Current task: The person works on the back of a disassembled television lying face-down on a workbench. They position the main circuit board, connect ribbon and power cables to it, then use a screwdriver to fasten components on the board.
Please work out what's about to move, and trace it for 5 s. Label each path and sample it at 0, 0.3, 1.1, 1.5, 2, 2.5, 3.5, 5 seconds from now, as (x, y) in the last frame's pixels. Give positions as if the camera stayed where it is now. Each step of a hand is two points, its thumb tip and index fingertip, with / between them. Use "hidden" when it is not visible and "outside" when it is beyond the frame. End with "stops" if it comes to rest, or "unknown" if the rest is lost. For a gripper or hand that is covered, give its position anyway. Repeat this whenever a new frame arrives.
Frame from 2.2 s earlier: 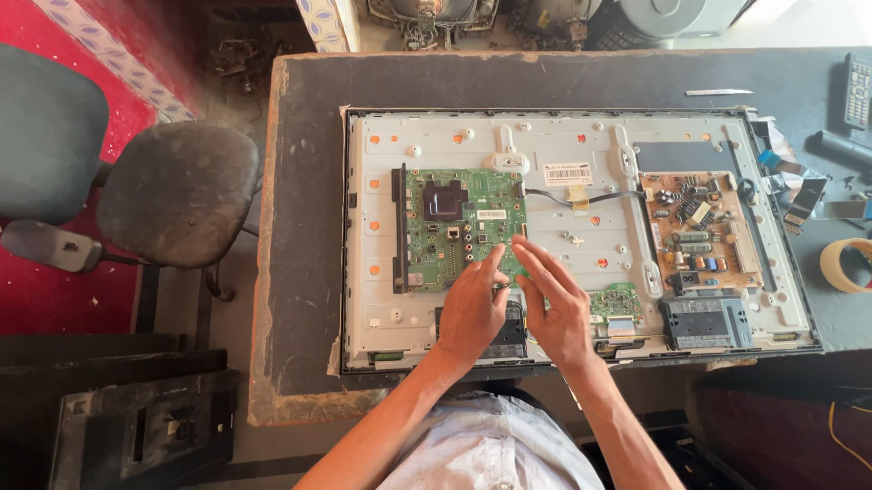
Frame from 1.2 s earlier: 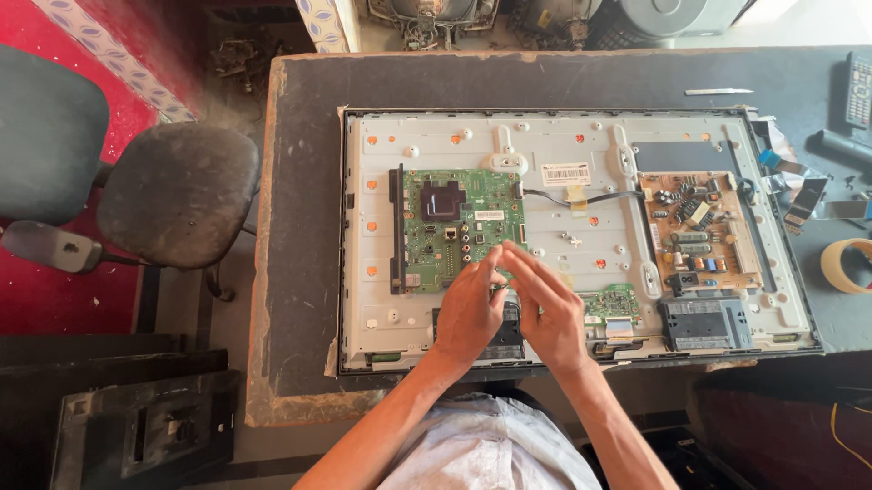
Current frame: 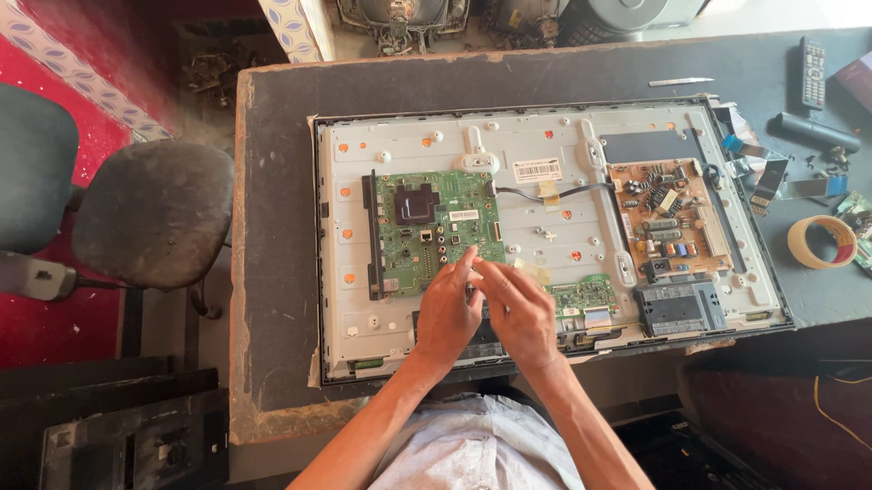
green-handled screwdriver: (476, 284) (513, 271) (600, 239) (562, 238) (572, 243) (570, 247) (485, 305) (517, 232)
left hand: (480, 291)/(472, 246) (477, 290)/(471, 246) (481, 290)/(473, 245) (463, 283)/(460, 238) (423, 280)/(417, 237) (392, 293)/(393, 258) (449, 302)/(452, 287) (434, 272)/(429, 237)
right hand: (488, 279)/(482, 258) (484, 282)/(479, 261) (579, 238)/(585, 215) (555, 238)/(552, 228) (556, 236)/(555, 228) (551, 239)/(551, 234) (458, 296)/(457, 293) (495, 222)/(497, 215)

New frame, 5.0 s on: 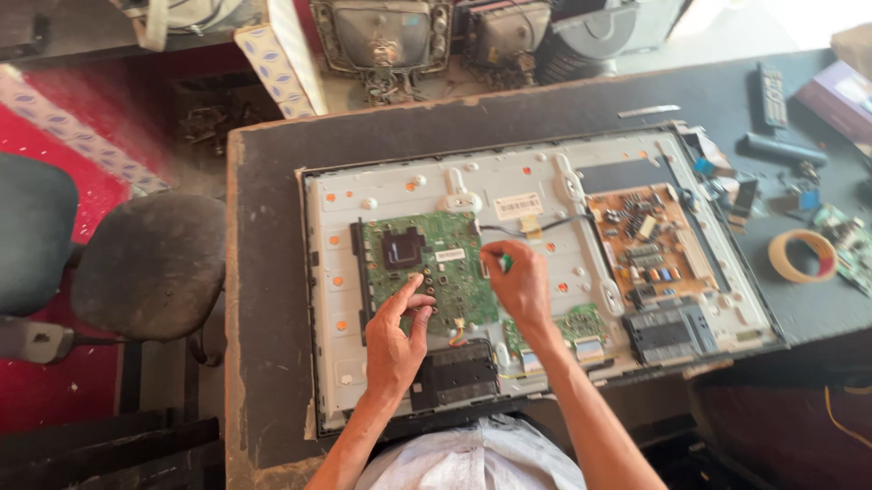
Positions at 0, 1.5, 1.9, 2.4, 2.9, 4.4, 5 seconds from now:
green-handled screwdriver: (505, 263) hidden (529, 198) (509, 197) (503, 196) (494, 199) (493, 199)
left hand: (426, 308)/(419, 275) (401, 291)/(394, 262) (455, 248)/(453, 207) (470, 230)/(475, 187) stops
right hand: (483, 254)/(485, 248) (481, 223)/(484, 222) (512, 204)/(515, 172) (502, 194)/(510, 162) (496, 195)/(503, 163) (484, 197)/(490, 168) (482, 199)/(488, 171)

